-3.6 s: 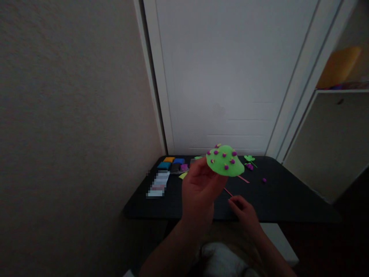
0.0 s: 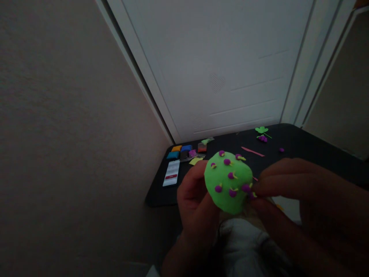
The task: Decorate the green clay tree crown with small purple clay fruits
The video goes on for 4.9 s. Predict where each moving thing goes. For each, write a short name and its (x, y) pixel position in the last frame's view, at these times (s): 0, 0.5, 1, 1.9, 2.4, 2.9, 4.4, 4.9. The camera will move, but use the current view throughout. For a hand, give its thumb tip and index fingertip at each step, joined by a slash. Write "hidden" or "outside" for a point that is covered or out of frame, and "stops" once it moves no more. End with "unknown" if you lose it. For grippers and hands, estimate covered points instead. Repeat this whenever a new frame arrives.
green clay tree: hidden hidden (232, 182) (235, 170) (241, 177) (243, 179) (240, 174) (241, 175)
purple clay fruit with yellow stem: (251, 194) (254, 189) (255, 189) (245, 174) (256, 178) (261, 178) (252, 174) (253, 174)
right hand: (258, 210)/(251, 195) (257, 203)/(252, 191) (261, 205)/(253, 191) (253, 198)/(254, 189) (249, 193)/(262, 189) (249, 191)/(260, 184) (253, 189)/(262, 184) (250, 181)/(254, 183)

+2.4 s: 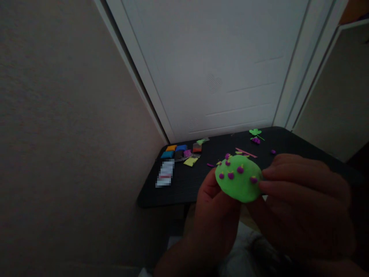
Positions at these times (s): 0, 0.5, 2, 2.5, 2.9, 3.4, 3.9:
left hand: (240, 186)/(236, 169) (239, 186)/(235, 173) (237, 183)/(231, 169) (235, 183)/(233, 170) (233, 181)/(229, 168) (238, 190)/(225, 173) (239, 194)/(225, 175)
right hand: (246, 194)/(259, 191) (245, 192)/(258, 186) (249, 190)/(259, 186) (247, 183)/(251, 184) (250, 190)/(254, 184) (269, 209)/(262, 192) (271, 207)/(261, 191)

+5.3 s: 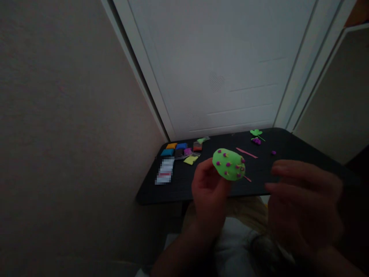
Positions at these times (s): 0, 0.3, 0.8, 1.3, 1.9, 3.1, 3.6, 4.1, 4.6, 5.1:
green clay tree: (229, 165) (216, 156) (210, 156) (213, 152) (212, 147) (213, 149) stops
left hand: (231, 175)/(219, 163) (221, 161)/(213, 154) (215, 161)/(207, 156) (214, 158)/(214, 155) (215, 152)/(211, 148) (214, 151)/(209, 149) (213, 151)/(209, 149) (212, 157)/(210, 156) (213, 162)/(212, 161) (216, 163)/(218, 161)
right hand: (268, 190)/(264, 182) (255, 159)/(252, 156) (249, 160)/(249, 160) (250, 160)/(249, 161) (250, 161)/(249, 161) (250, 161)/(248, 160) (249, 162)/(248, 160) (249, 162)/(248, 160) (249, 162)/(249, 160) (222, 164)/(217, 160)

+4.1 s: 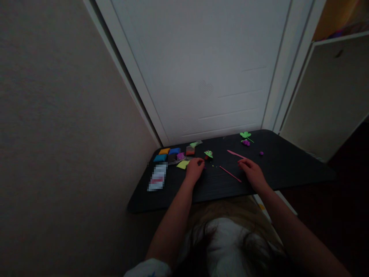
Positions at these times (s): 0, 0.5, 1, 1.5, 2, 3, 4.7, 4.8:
left hand: (204, 161)/(202, 160) (205, 166)/(204, 165) (208, 166)/(209, 165) (208, 169)/(210, 170) (208, 169)/(210, 170) (204, 166)/(203, 164) stops
right hand: (239, 163)/(238, 162) (239, 163)/(238, 162) (213, 167)/(208, 163) (211, 169)/(210, 169) (211, 171)/(211, 168) (212, 168)/(214, 166) (215, 165)/(214, 158) (213, 167)/(213, 162)

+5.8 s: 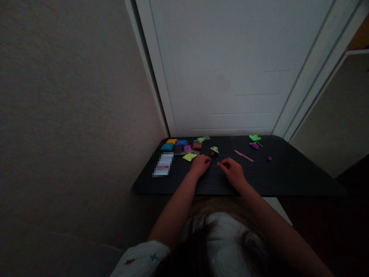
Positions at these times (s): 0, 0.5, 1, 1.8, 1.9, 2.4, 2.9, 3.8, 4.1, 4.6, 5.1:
tiny purple clay ball: hidden hidden hidden hidden hidden (217, 162) (216, 161) (213, 159) (211, 158) (207, 157) (212, 157)
left hand: (211, 162)/(210, 160) (211, 162)/(210, 160) (212, 162)/(210, 160) (212, 161)/(211, 159) (212, 159)/(211, 158) (218, 162)/(221, 164) (212, 160)/(214, 160) (214, 162)/(215, 161) (211, 161)/(211, 160) (208, 157)/(209, 160) (211, 161)/(212, 158)
right hand: (220, 164)/(221, 162) (220, 164)/(222, 164) (220, 164)/(220, 160) (222, 161)/(222, 158) (221, 162)/(222, 157) (220, 164)/(219, 161) (221, 162)/(221, 157) (219, 166)/(212, 159) (222, 162)/(219, 158) (222, 162)/(221, 158) unknown

